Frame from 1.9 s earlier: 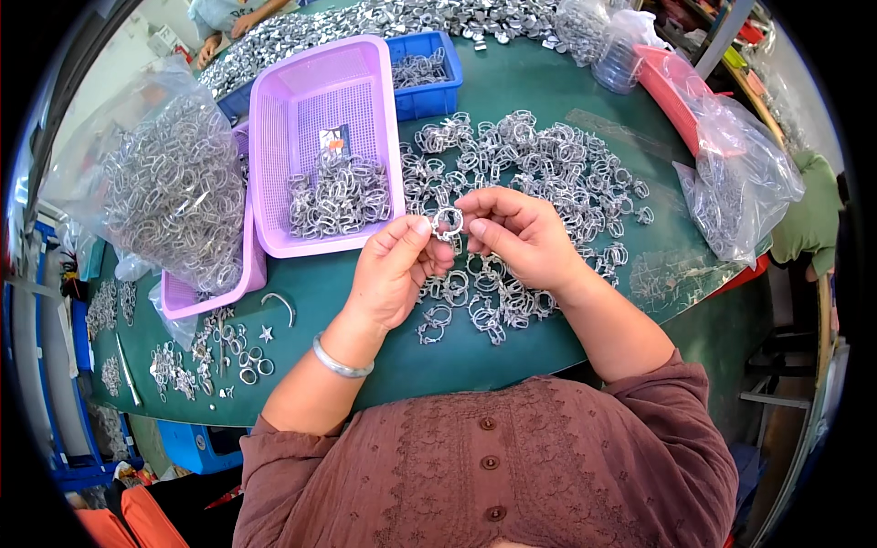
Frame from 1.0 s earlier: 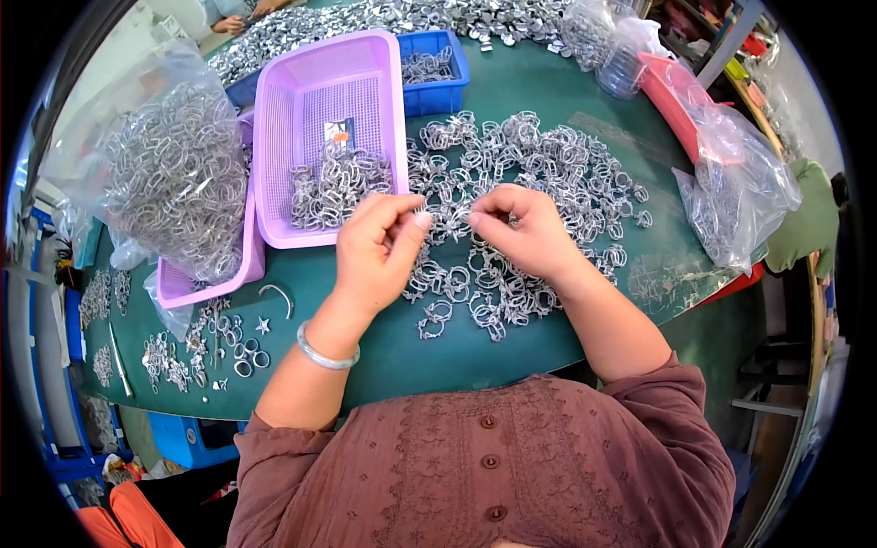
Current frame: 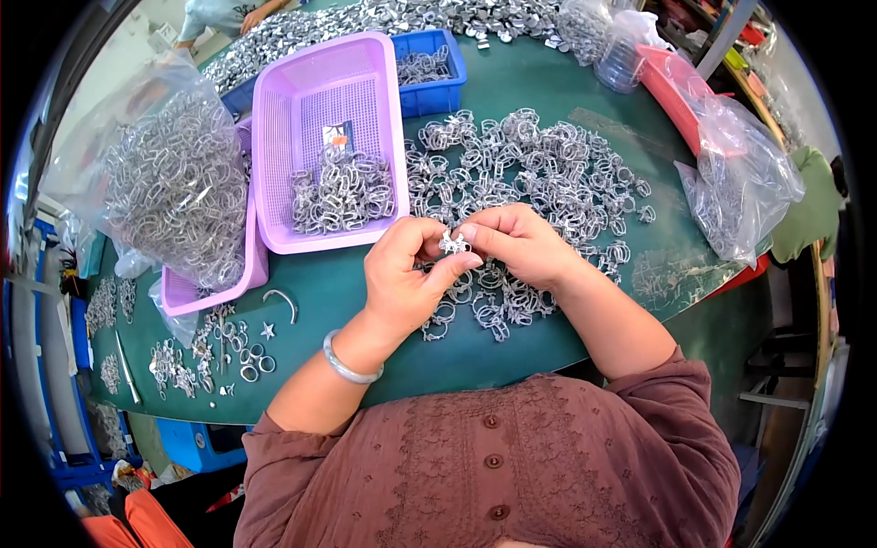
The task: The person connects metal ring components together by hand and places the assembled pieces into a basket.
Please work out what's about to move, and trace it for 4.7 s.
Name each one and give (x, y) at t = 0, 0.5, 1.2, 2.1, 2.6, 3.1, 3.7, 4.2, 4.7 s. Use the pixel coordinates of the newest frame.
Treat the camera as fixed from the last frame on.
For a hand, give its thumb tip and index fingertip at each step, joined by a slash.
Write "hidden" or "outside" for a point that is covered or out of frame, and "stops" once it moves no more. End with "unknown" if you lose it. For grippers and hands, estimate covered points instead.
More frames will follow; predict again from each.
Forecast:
silver metal ring with star: (454, 244) (459, 249) (459, 236) (455, 225) (454, 225) (456, 222) (452, 223) (372, 174) hidden
left hand: (476, 259)/(443, 242) (479, 260)/(451, 242) (469, 262)/(450, 228) (426, 223)/(451, 235) (426, 227)/(451, 225) (439, 233)/(443, 197) (434, 234)/(446, 199) (361, 192)/(361, 159) (397, 210)/(394, 189)
right hand: (463, 230)/(453, 247) (464, 227)/(451, 240) (471, 226)/(460, 223) (477, 217)/(468, 217) (478, 220)/(468, 217) (480, 225)/(472, 203) (481, 227)/(470, 194) (472, 240)/(463, 216) (464, 284)/(460, 253)

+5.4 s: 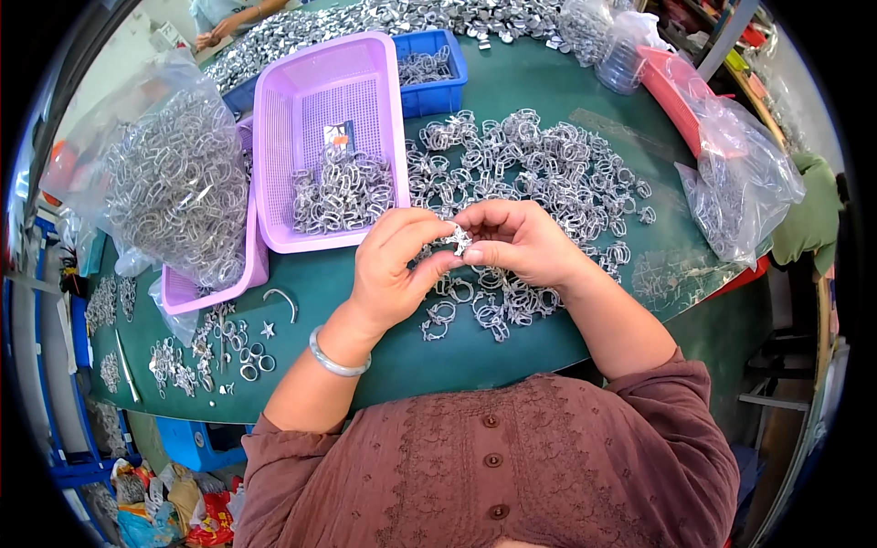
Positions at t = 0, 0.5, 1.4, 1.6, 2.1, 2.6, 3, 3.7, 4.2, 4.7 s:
silver metal ring with star: hidden hidden hidden hidden hidden hidden hidden hidden (458, 260) (455, 234)
left hand: (456, 261)/(446, 227) (457, 262)/(449, 226) (440, 243)/(447, 215) (445, 246)/(444, 211) (446, 248)/(438, 204) (444, 248)/(440, 208) (443, 244)/(439, 209) (333, 179)/(307, 161) (387, 205)/(383, 188) (454, 254)/(442, 225)
right hand: (467, 252)/(452, 225) (472, 254)/(456, 228) (475, 232)/(469, 219) (475, 237)/(469, 219) (477, 235)/(472, 204) (478, 236)/(470, 202) (479, 234)/(471, 199) (463, 290)/(460, 258) (470, 274)/(462, 250) (468, 250)/(457, 215)

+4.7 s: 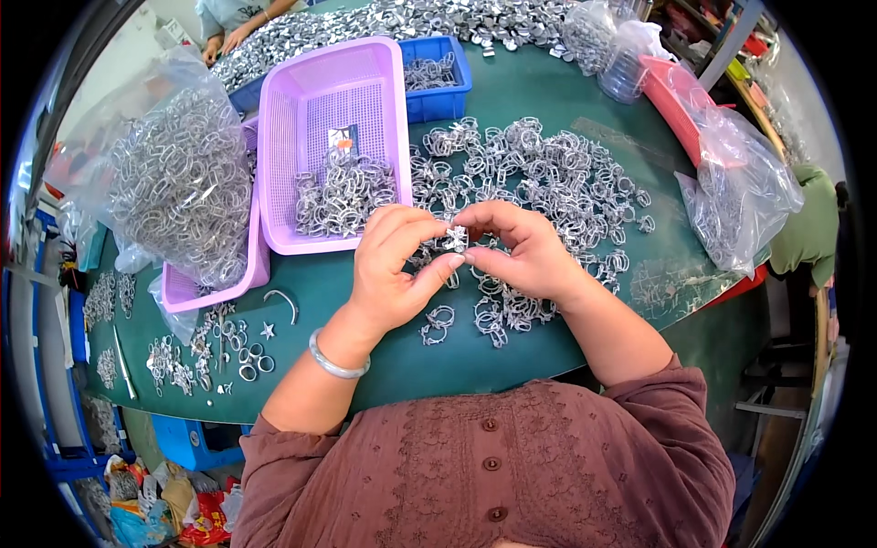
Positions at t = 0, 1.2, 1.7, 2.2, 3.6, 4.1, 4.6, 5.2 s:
left hand: (455, 259)/(445, 231) (446, 250)/(443, 224) (443, 248)/(441, 223) (443, 251)/(437, 222) (427, 236)/(415, 199) (418, 235)/(411, 195) (394, 211)/(394, 183) (390, 197)/(388, 163)
right hand: (469, 256)/(459, 221) (470, 251)/(464, 207) (480, 236)/(466, 213) (475, 247)/(465, 202) (464, 146)/(460, 121) (434, 156)/(425, 130) (435, 212)/(422, 185) (403, 239)/(390, 199)

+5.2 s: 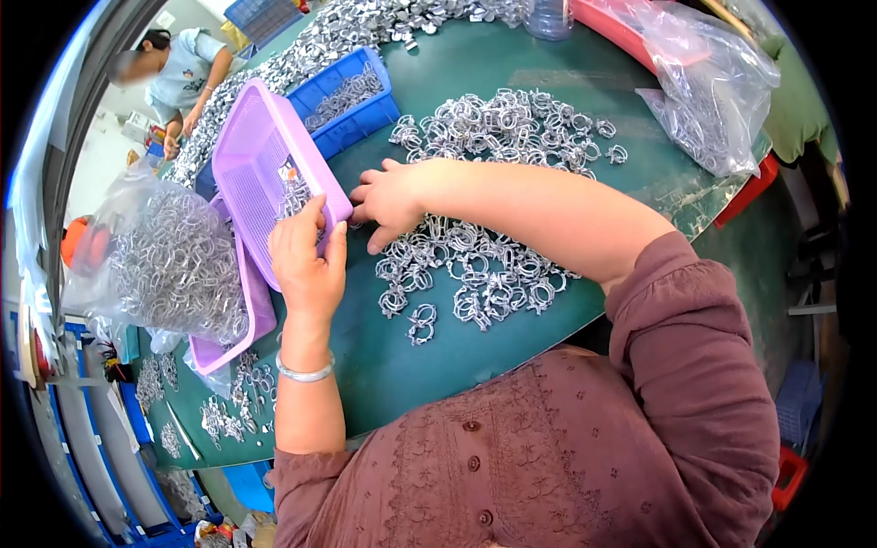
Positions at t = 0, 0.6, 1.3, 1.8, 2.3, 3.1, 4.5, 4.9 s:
left hand: (339, 225)/(323, 197) (376, 237)/(367, 213) (402, 263)/(372, 228) (402, 261)/(380, 232) (412, 272)/(404, 250) (384, 271)/(381, 257) (430, 264)/(423, 253) (417, 234)/(407, 216)
right hand: (374, 254)/(356, 221) (431, 246)/(431, 228) (411, 236)/(395, 226) (413, 254)/(403, 249) (718, 0)/outside (466, 179)/(463, 172) (446, 224)/(432, 206) (451, 234)/(419, 195)

